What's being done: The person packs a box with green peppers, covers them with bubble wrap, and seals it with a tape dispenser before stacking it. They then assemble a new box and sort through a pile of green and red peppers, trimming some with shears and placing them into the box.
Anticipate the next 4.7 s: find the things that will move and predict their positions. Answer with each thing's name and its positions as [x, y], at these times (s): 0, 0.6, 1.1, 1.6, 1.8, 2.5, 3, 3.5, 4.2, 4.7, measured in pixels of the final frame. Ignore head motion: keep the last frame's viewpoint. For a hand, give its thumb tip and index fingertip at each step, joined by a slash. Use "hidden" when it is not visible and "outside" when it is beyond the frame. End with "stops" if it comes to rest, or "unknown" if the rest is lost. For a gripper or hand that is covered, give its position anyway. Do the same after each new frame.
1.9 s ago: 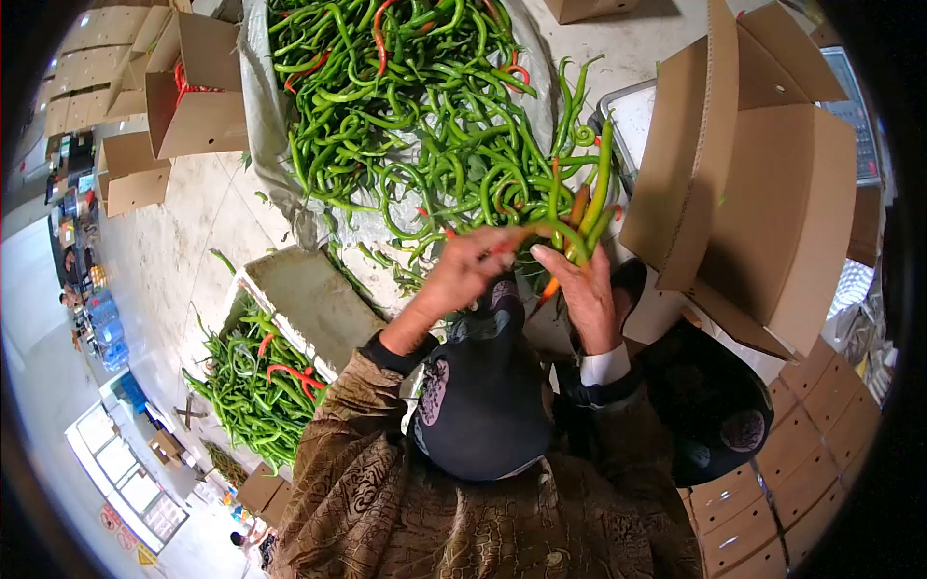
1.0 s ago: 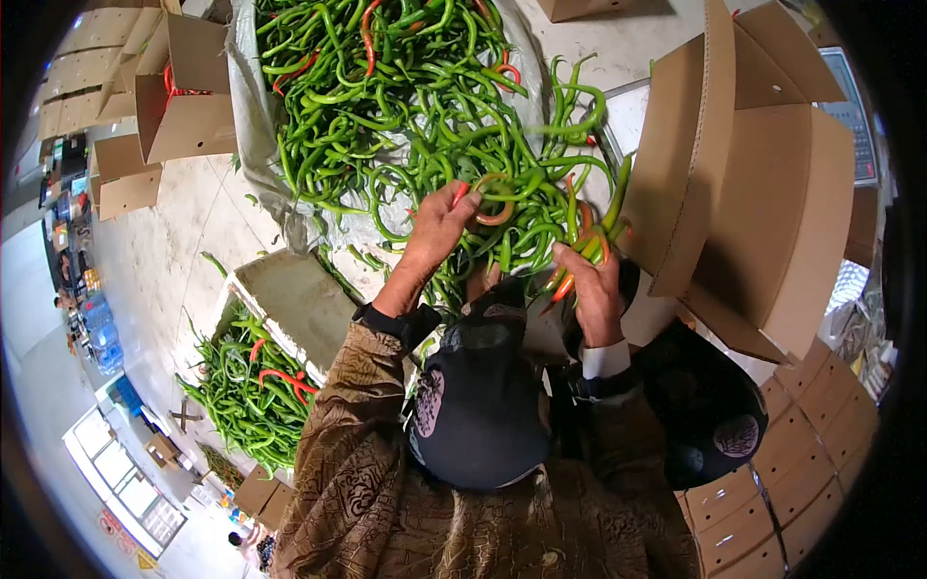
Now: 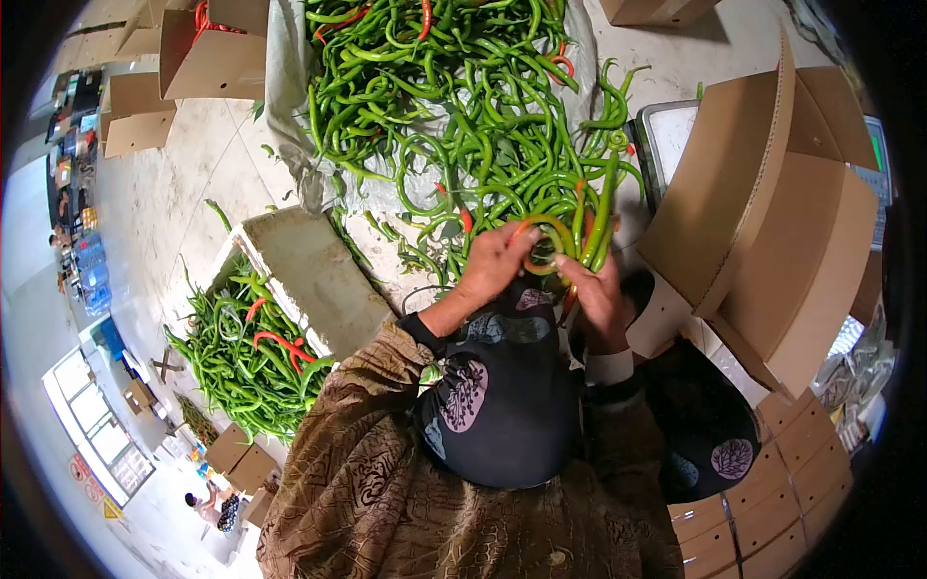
bunch of green and orange peppers: [591, 239] [605, 235] [606, 238] [605, 225] [581, 194] [520, 123] hidden outside outside hidden
curled orange-green pepper: [547, 240] [569, 220] [574, 224] [587, 208] hidden hidden hidden hidden hidden hidden
small red pepper: [465, 219] [455, 195] [459, 218] [425, 172] [474, 191] [474, 92] hidden hidden hidden hidden
left hand: [525, 229]/[526, 235] [467, 201]/[466, 206] [472, 234]/[475, 222] [443, 193]/[444, 187] [495, 211]/[498, 196] [557, 130]/[568, 115] unknown
right hand: [566, 255]/[573, 225] [585, 252]/[586, 228] [592, 254]/[596, 227] [597, 251]/[607, 212] [557, 240]/[576, 201] [673, 377]/[677, 361] [683, 326]/[679, 315] [583, 322]/[587, 287] [563, 270]/[564, 251] [574, 260]/[573, 243]

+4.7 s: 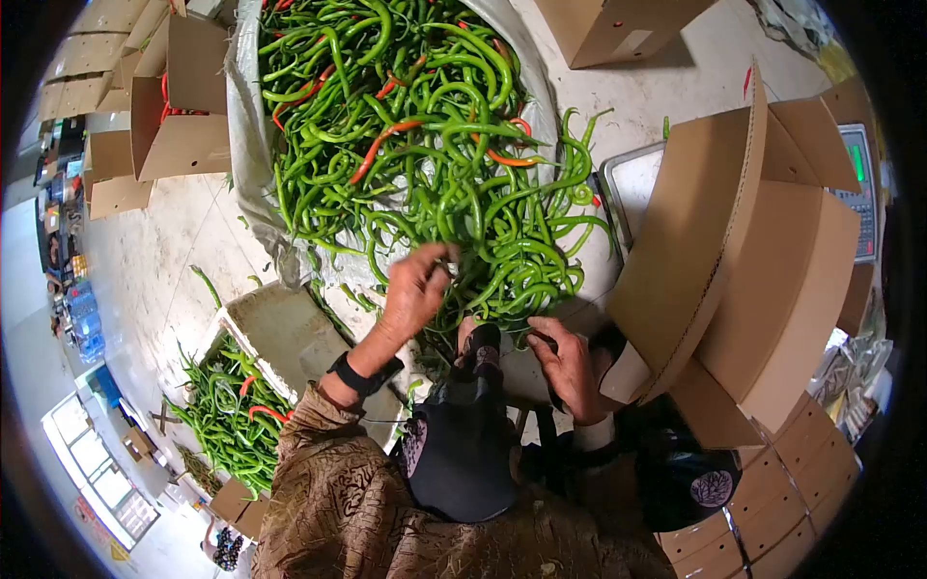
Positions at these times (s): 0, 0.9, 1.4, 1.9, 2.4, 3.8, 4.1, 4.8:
bunch of red, orange and green peppers: hidden [506, 266] [562, 316] [532, 284] [556, 288] [548, 275] [548, 280] [569, 304]
long red pepper with green end: [380, 145] [380, 145] [378, 161] [490, 291] [546, 264] [543, 227] [537, 234] [575, 276]
hooked red-orange pepper: hidden hidden hidden hidden hidden [404, 99] [423, 149] [413, 175]
left hand: [441, 270]/[452, 251] [498, 265]/[492, 267] [397, 186]/[391, 158] [499, 300]/[490, 292] [504, 255]/[493, 252] [384, 164]/[391, 118] [430, 251]/[430, 193] [413, 199]/[409, 184]
right hand: [535, 338]/[534, 320] [554, 289]/[532, 272] [572, 279]/[559, 274] [527, 292]/[522, 282] [529, 294]/[534, 280] [529, 283]/[534, 272] [531, 286]/[534, 277] [559, 300]/[559, 295]

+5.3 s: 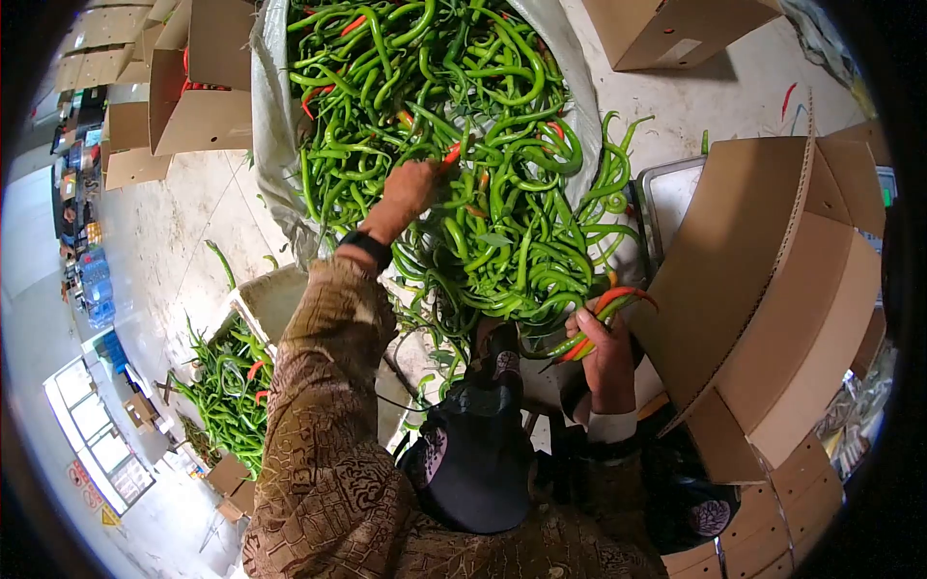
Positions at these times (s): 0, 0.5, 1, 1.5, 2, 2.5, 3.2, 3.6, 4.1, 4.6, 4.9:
bunch of red, orange and green peppers: [600, 314] [589, 316] [602, 321] [594, 328] [608, 330] [620, 329] [592, 296] hidden outside stops
hooked red-orange pepper: [450, 156] [480, 184] [450, 215] [612, 300] [625, 300] [626, 333] [605, 313] hidden hidden hidden hidden
left hand: [437, 180]/[433, 174] [493, 225]/[480, 205] [459, 253]/[457, 251] [540, 334]/[540, 315] [500, 271]/[489, 260] [279, 360]/[297, 354] [567, 384]/[574, 334] unknown
right hand: [585, 313]/[585, 305] [570, 319]/[575, 310] [585, 330]/[586, 322] [587, 336]/[591, 321] [598, 339]/[602, 322] [588, 381]/[600, 346] [576, 360]/[562, 298] [590, 415]/[596, 384] [587, 398]/[576, 381] [590, 511]/[582, 496] [585, 511]/[580, 498]

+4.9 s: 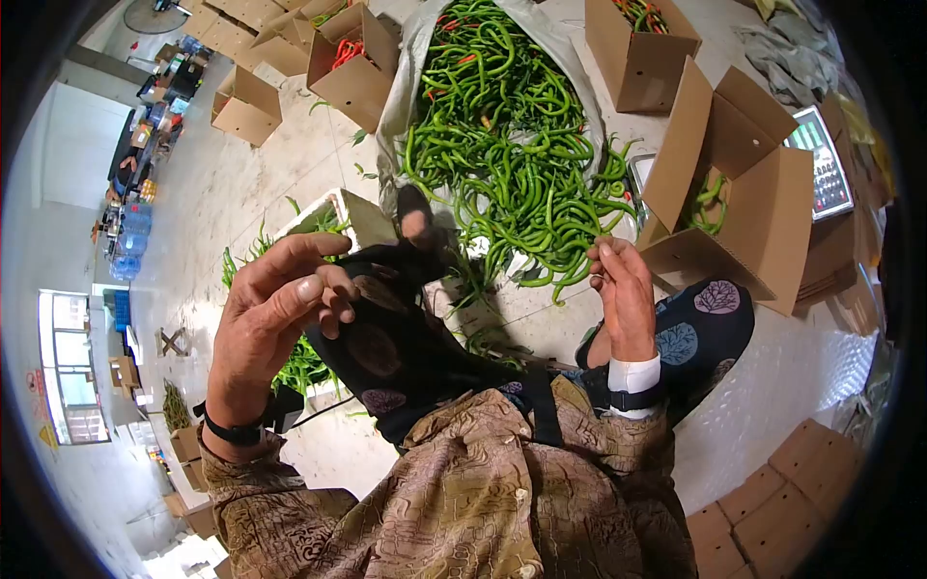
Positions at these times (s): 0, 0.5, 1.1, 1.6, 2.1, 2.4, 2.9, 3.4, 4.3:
long yellowish-green pepper: hidden hidden [485, 221] [502, 209] [542, 159] [548, 160] hidden hidden hidden
bunch of green peppers: hidden hidden hidden hidden hidden hidden hidden [529, 180] [519, 161]
left hand: [314, 276]/[342, 242] [467, 144]/[474, 144] [481, 221]/[473, 230] [504, 197]/[507, 201] [551, 164]/[554, 164] [561, 169]/[562, 169] outside [542, 198]/[511, 171] [511, 140]/[517, 135]
right hand: [605, 247]/[599, 242] [555, 253]/[550, 252] [548, 264]/[543, 267] [547, 230]/[547, 229] [581, 214]/[572, 204] [585, 217]/[577, 212] [612, 232]/[608, 230] [587, 243]/[583, 243] [573, 234]/[567, 233]

